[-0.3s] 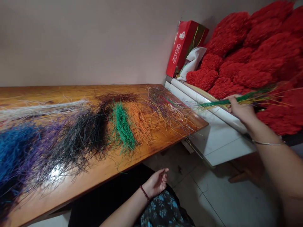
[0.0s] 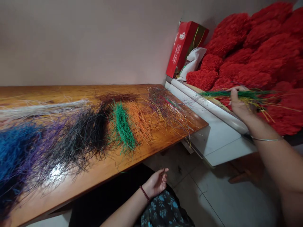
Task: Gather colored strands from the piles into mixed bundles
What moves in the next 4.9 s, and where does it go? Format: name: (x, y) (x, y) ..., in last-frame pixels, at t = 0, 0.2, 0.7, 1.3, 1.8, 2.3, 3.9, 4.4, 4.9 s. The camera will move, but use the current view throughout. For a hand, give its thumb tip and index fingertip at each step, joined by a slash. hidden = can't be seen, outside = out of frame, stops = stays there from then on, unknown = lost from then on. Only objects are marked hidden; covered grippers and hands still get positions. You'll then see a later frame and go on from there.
bundle of green and yellow strands: (239, 95) (235, 93) (238, 77) (254, 57) (258, 58) (246, 69) hidden (197, 89) (207, 76)
right hand: (233, 90)/(227, 92) (230, 88)/(224, 88) (240, 73)/(233, 71) (271, 57)/(259, 53) (271, 61)/(262, 52) (257, 72)/(249, 67) unknown

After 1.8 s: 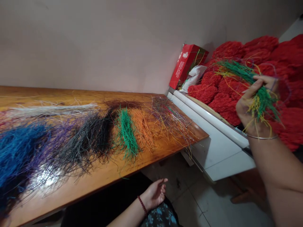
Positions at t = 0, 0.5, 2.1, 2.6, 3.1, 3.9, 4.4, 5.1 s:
bundle of green and yellow strands: (251, 81) (242, 89) hidden (199, 101) (208, 91) (213, 84) (216, 79) (203, 90)
right hand: (261, 84)/(254, 77) (251, 92)/(244, 87) unknown

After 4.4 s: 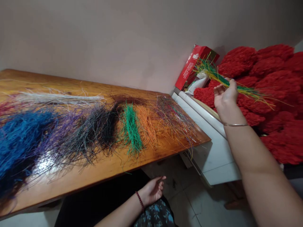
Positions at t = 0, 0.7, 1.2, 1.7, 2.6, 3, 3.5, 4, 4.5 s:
bundle of green and yellow strands: (227, 83) (212, 93) hidden hidden (181, 96) (166, 134) (163, 143) (159, 144) (159, 143)
left hand: (162, 178)/(165, 179) (162, 178)/(165, 179) (162, 178)/(165, 179) (162, 178)/(165, 179) (162, 178)/(164, 179) (161, 180)/(162, 185) (153, 134)/(149, 133) (150, 134)/(147, 137) (147, 136)/(144, 139)
right hand: (233, 81)/(227, 79) (212, 88)/(207, 89) unknown

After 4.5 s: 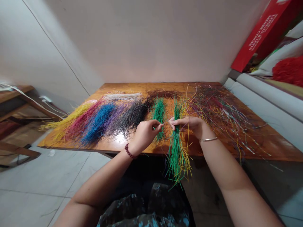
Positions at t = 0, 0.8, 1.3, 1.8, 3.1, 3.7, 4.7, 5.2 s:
bundle of green and yellow strands: (178, 137) (176, 136) (173, 135) (172, 136) (173, 135) stops
left hand: (163, 126)/(161, 129) (100, 114)/(94, 117) (174, 122)/(169, 123) (183, 128)/(177, 131) (115, 105)/(112, 109) (158, 119)/(154, 119) (109, 75)/(106, 79) (114, 104)/(112, 103)
right hand: (172, 124)/(174, 130) (171, 122)/(173, 127) (168, 122)/(169, 127) (169, 123)/(170, 127) stops

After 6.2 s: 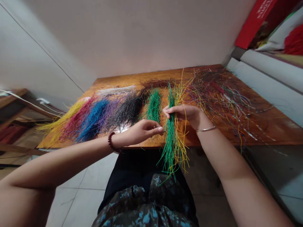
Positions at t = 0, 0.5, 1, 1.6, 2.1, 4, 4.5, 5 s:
bundle of green and yellow strands: (173, 128) (172, 127) (172, 127) (173, 128) (173, 128) (178, 123) stops
left hand: (165, 130)/(164, 135) (128, 114)/(126, 116) (96, 103)/(89, 109) (166, 126)/(163, 131) (148, 115)/(145, 121) (29, 100)/(37, 114) unknown
right hand: (166, 113)/(169, 118) (167, 112)/(169, 118) (166, 112)/(169, 119) (165, 115)/(169, 119) (167, 114)/(170, 118) (172, 108)/(177, 113) stops

